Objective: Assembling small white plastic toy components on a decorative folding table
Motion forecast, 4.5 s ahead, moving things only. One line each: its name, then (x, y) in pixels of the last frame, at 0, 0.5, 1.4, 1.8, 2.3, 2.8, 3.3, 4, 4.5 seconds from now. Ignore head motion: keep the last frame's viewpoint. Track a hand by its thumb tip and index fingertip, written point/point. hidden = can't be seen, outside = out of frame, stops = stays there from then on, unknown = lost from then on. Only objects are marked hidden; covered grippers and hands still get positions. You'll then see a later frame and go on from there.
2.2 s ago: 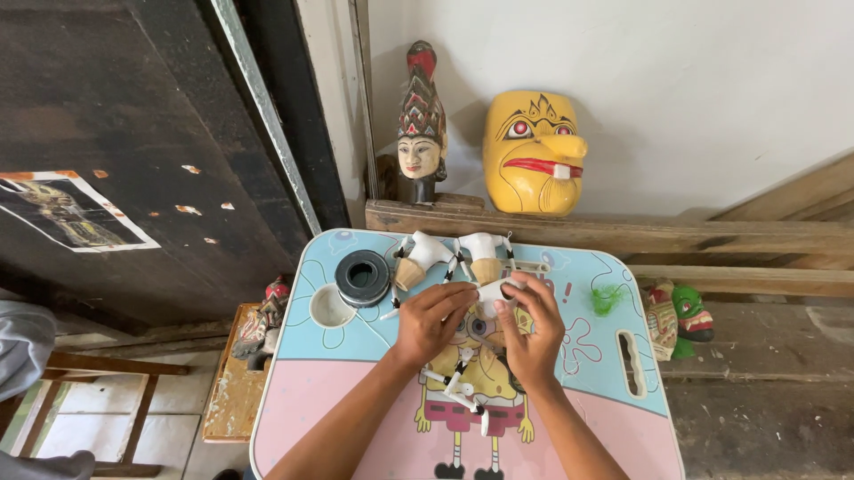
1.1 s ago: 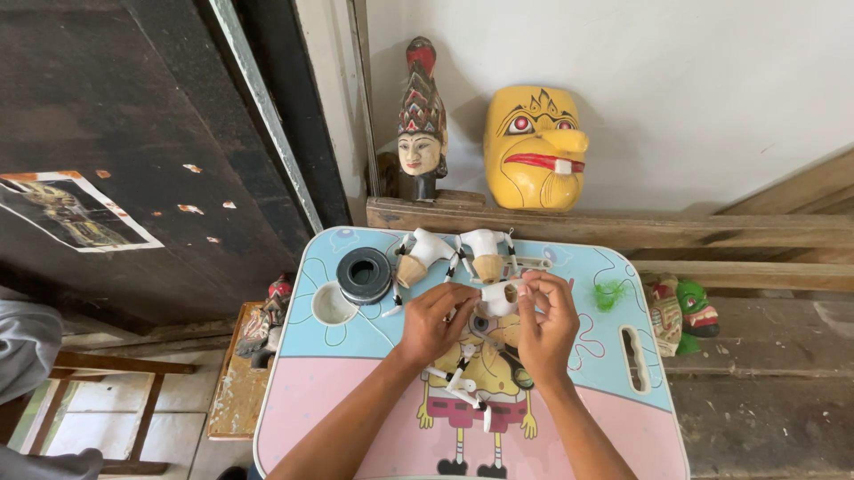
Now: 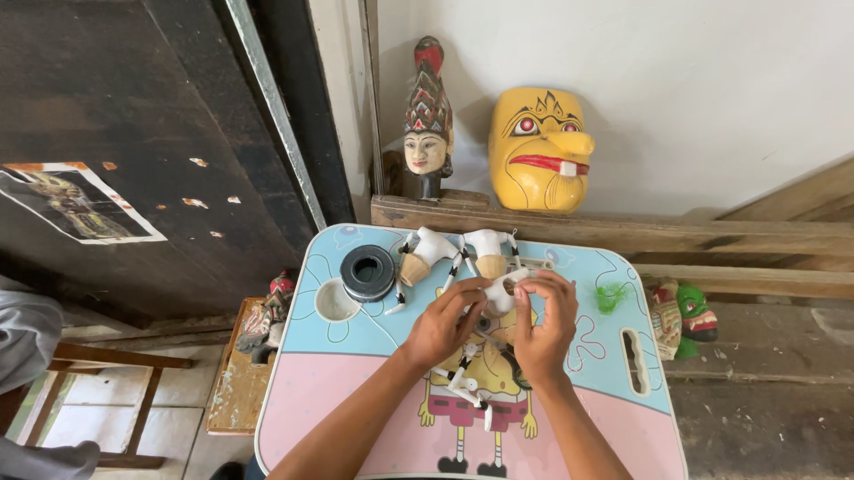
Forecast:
left hand: (487, 301)/(486, 298) (482, 300)/(481, 297) (483, 299)/(480, 297) (485, 300)/(482, 300) (472, 285)/(472, 287) stops
right hand: (523, 286)/(521, 288) (521, 289)/(527, 284) (520, 291)/(524, 298) (521, 291)/(523, 297) (494, 341)/(491, 343) (484, 371)/(488, 376) (486, 385)/(487, 367) (487, 379)/(487, 374) (522, 320)/(516, 318)

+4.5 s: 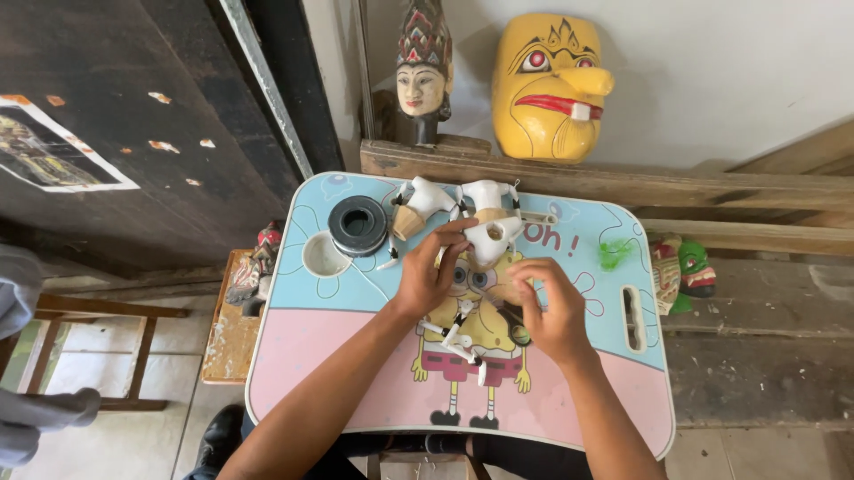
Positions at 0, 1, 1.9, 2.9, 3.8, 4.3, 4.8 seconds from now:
left hand: (464, 239)/(463, 242) (467, 244)/(465, 249) (467, 246)/(466, 250) (467, 247)/(465, 252) (468, 249)/(469, 254) (475, 256)/(472, 259) (480, 260)/(478, 262)
right hand: (519, 279)/(513, 277) (523, 255)/(518, 254) (521, 257)/(515, 256) (522, 257)/(515, 256) (518, 259)/(511, 259) (508, 264)/(514, 246) (511, 258)/(509, 254)

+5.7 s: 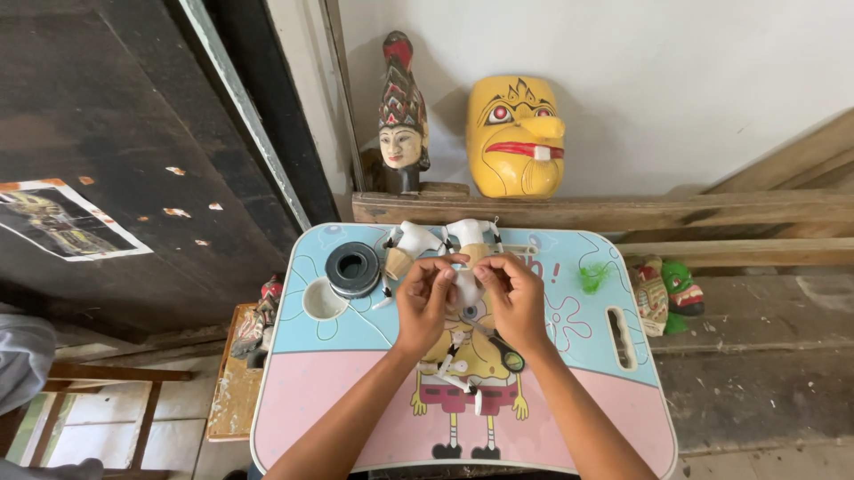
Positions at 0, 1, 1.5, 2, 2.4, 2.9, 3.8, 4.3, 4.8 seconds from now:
white wooden puppet torso without arms: (466, 288) (469, 285) (473, 289) (474, 296) (470, 287) (467, 293) (474, 307) stops
left hand: (448, 269)/(451, 274) (440, 260)/(445, 263) (482, 282)/(480, 273) (472, 274)/(477, 270) (449, 267)/(456, 265) (450, 267)/(454, 263) (471, 285)/(474, 278) (477, 287)/(477, 279) (473, 285)/(470, 277)
right hand: (479, 265)/(474, 270) (486, 264)/(478, 274) (485, 267)/(480, 276) (481, 273)/(477, 276) (492, 274)/(486, 271) (491, 280)/(491, 291) (477, 286)/(473, 284) (480, 286)/(474, 289) (480, 286)/(477, 290)

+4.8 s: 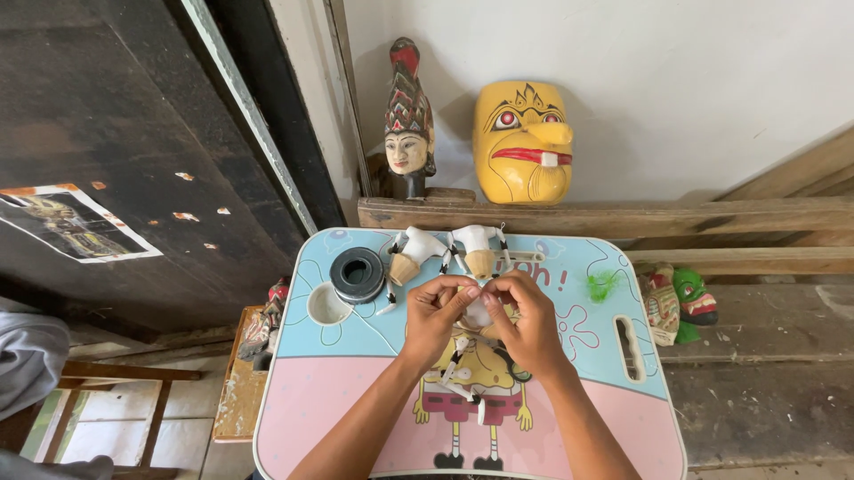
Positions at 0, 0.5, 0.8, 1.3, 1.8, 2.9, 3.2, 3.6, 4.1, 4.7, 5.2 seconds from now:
left hand: (479, 290)/(476, 282) (475, 287)/(473, 283) (479, 288)/(479, 283) (475, 288)/(472, 280) (477, 289)/(474, 280) (461, 279)/(464, 281) (483, 293)/(483, 292) (474, 287)/(478, 290) (481, 293)/(477, 285) (478, 295)/(482, 291) (475, 297)/(481, 293)
right hand: (485, 292)/(483, 296) (484, 292)/(482, 295) (479, 297)/(480, 279) (484, 290)/(481, 290) stops

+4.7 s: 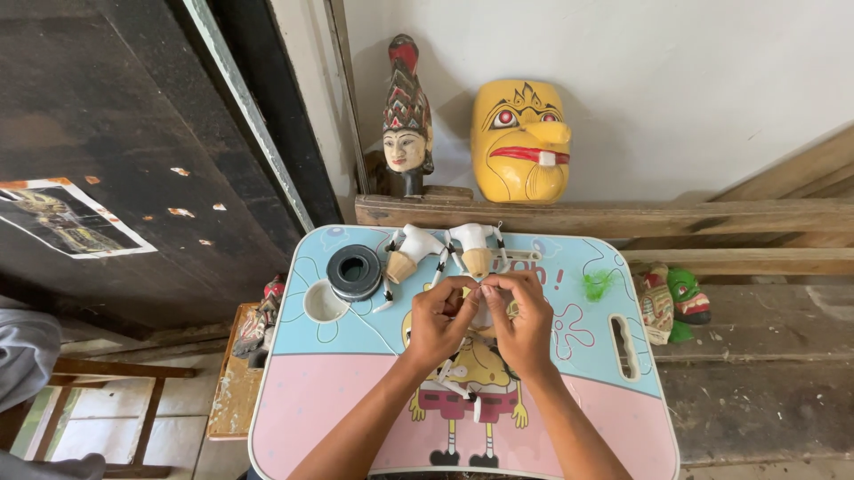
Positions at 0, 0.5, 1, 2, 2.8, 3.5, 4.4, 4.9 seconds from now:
left hand: (475, 293)/(479, 288) (473, 295)/(478, 291) (470, 294)/(476, 290) (478, 296)/(478, 290) (471, 290)/(476, 292) (456, 278)/(463, 280) (475, 288)/(469, 273) (433, 265)/(458, 275)
right hand: (489, 286)/(484, 286) (486, 291)/(483, 285) (483, 290)/(478, 286) (491, 285)/(483, 289) (486, 287)/(480, 288) (481, 295)/(465, 283) (484, 292)/(480, 269) (491, 285)/(476, 288)

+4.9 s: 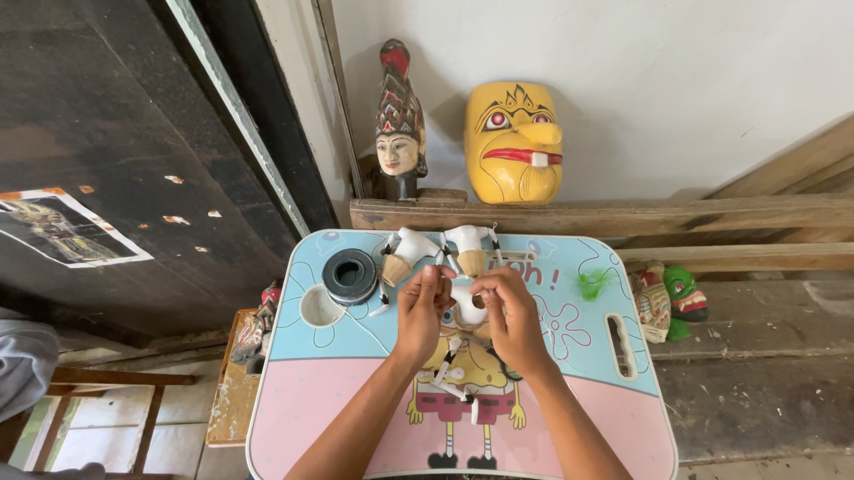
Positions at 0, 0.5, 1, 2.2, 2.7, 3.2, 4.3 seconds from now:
white wooden puppet torso without arms: (470, 304) (478, 302) (494, 331) (501, 340) (496, 338) (491, 337) (485, 323)
left hand: (428, 268)/(453, 277) (413, 263)/(438, 276) (406, 261)/(432, 271) (459, 280)/(467, 275) (451, 291)/(451, 289) (445, 287)/(447, 286) (457, 322)/(441, 315)
right hand: (486, 286)/(470, 290) (459, 304)/(471, 278) (485, 295)/(475, 288) (473, 293)/(467, 288) (478, 289)/(468, 288) (469, 291)/(465, 276) (461, 296)/(459, 295)

